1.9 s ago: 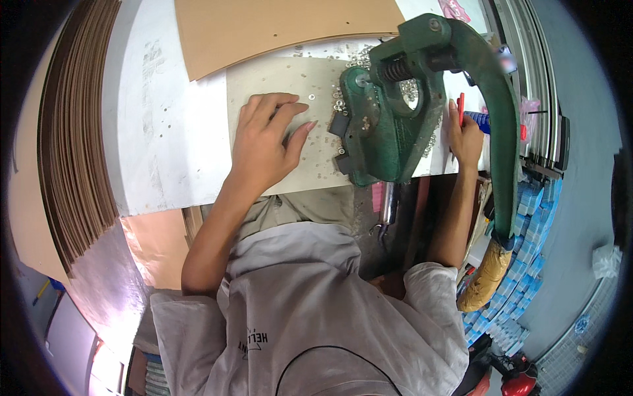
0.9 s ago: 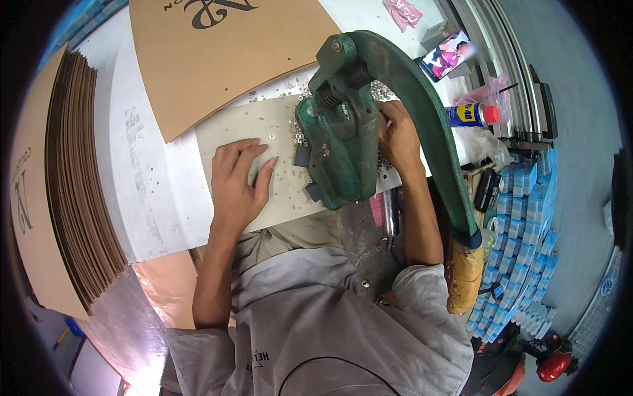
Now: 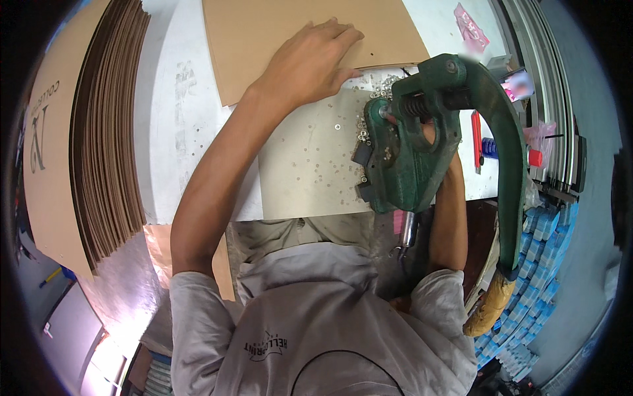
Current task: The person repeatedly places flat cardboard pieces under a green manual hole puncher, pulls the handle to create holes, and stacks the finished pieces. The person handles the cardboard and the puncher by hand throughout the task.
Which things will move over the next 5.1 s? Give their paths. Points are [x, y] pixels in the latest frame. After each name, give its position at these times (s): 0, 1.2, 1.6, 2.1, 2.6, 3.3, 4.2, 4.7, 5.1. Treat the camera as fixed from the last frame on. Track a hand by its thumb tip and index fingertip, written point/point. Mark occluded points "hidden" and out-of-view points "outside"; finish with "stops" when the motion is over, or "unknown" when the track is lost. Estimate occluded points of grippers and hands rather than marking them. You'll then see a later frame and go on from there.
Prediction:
brown printed cardboard bag: [302, 15] [314, 52] [326, 56] [321, 45] [316, 38] [356, 37] [367, 44] [368, 43] [327, 14]
green punch lever with yellow taped grip: [511, 163] [511, 163] [505, 179] [511, 164] [511, 164] [511, 164] [511, 164] [503, 204] [505, 169]
left hand: [355, 67]/[357, 37] [378, 117]/[376, 97] [378, 116]/[372, 100] [368, 119]/[374, 107] [295, 121]/[316, 98] [340, 100]/[358, 84] [381, 118]/[381, 104] [375, 115]/[371, 99] [344, 86]/[350, 76]
right hand: [402, 115]/[404, 97] [414, 116]/[410, 106] [492, 267]/[535, 204] [483, 135]/[481, 124] [447, 119]/[447, 115] [417, 103]/[410, 99] [431, 128]/[434, 116] [468, 329]/[489, 197] [442, 130]/[444, 117]

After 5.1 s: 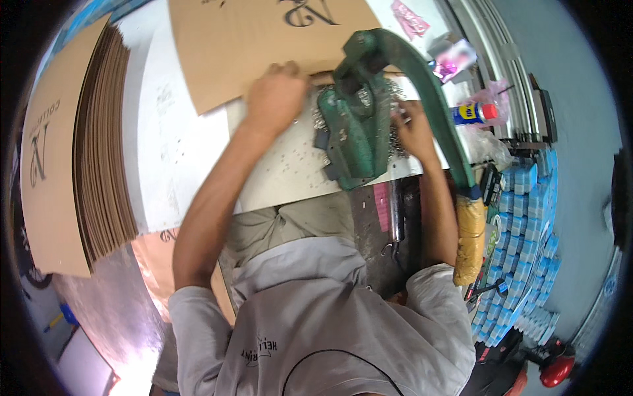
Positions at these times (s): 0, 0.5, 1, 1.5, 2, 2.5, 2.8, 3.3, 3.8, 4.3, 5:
brown printed cardboard bag: [277, 30] [172, 7] [247, 35] [268, 42] [273, 60] [271, 64] [272, 59] [270, 50] [274, 51] [309, 51] [299, 49]
green punch lever with yellow taped grip: [437, 114] [437, 114] [437, 114] [437, 114] [437, 114] [409, 108] [445, 105] stops
left hand: [300, 88]/[304, 79] [206, 44]/[206, 53] [276, 106]/[263, 101] [300, 86]/[315, 74] [332, 107]/[331, 96] [334, 110]/[332, 94] [325, 116]/[328, 100] [291, 106]/[293, 86] [270, 102]/[290, 83] [330, 110]/[327, 95] [329, 106]/[322, 94]
right hand: [398, 112]/[398, 102] [388, 109]/[383, 105] [341, 113]/[344, 96] [365, 87]/[357, 86] [367, 96]/[360, 94] [376, 243]/[364, 176] [474, 126]/[453, 94] [404, 104]/[406, 100] [363, 97]/[358, 93] [365, 100]/[359, 99] [485, 126]/[453, 94]

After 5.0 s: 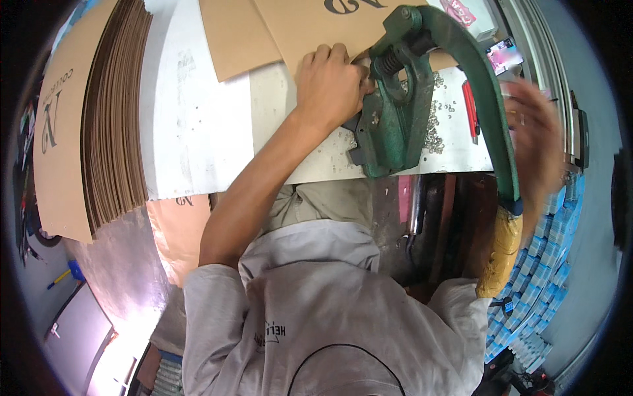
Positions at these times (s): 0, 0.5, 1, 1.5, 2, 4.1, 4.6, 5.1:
brown printed cardboard bag: [341, 22] [350, 18] [97, 37] [61, 119] [66, 122] [75, 115] [83, 110] [57, 122]
green punch lever with yellow taped grip: [492, 111] [500, 124] [489, 92] stops
left hand: [368, 86]/[362, 72] [361, 80]/[359, 69] [58, 102]/[72, 99] [60, 222]/[65, 219] [68, 220]/[73, 217] [40, 117]/[47, 107] [47, 103]/[50, 104] [94, 148]/[61, 120]
right hand: [532, 142]/[503, 98] [536, 288]/[543, 169] [431, 116]/[430, 109] [433, 112]/[433, 108] [437, 115]/[437, 115] [456, 126]/[454, 125] [446, 120]/[445, 116] [449, 116]/[448, 108]

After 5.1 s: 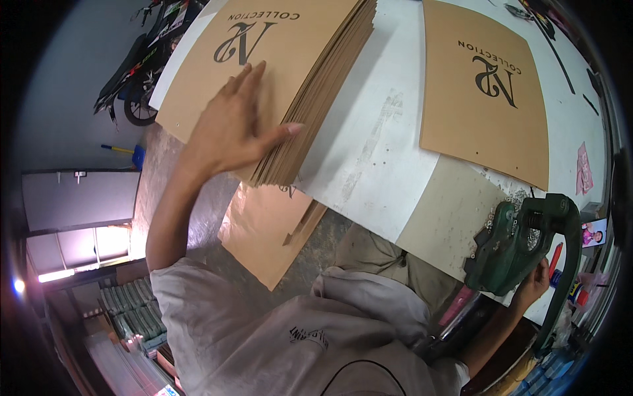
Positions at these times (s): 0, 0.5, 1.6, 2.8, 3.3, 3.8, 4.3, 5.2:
brown printed cardboard bag: [485, 94] [485, 94] [484, 131] [478, 129] [485, 121] [490, 129] [518, 147] [506, 132]
green punch lever with yellow taped grip: [570, 272] [570, 272] [570, 272] [561, 282] [566, 280] stops
left hand: [275, 115]/[250, 60] [398, 173]/[410, 115] [498, 207]/[508, 199] [497, 211]/[505, 198] [465, 196]/[483, 181] [464, 179]/[496, 177] [501, 206]/[510, 197] [495, 175]/[502, 167]
right hand: [533, 263]/[536, 255] [516, 223]/[520, 218] [526, 224]/[523, 217] [541, 354]/[572, 296] [537, 250]/[539, 245] [513, 221]/[516, 212] [528, 217]/[523, 215] [563, 300]/[568, 269]

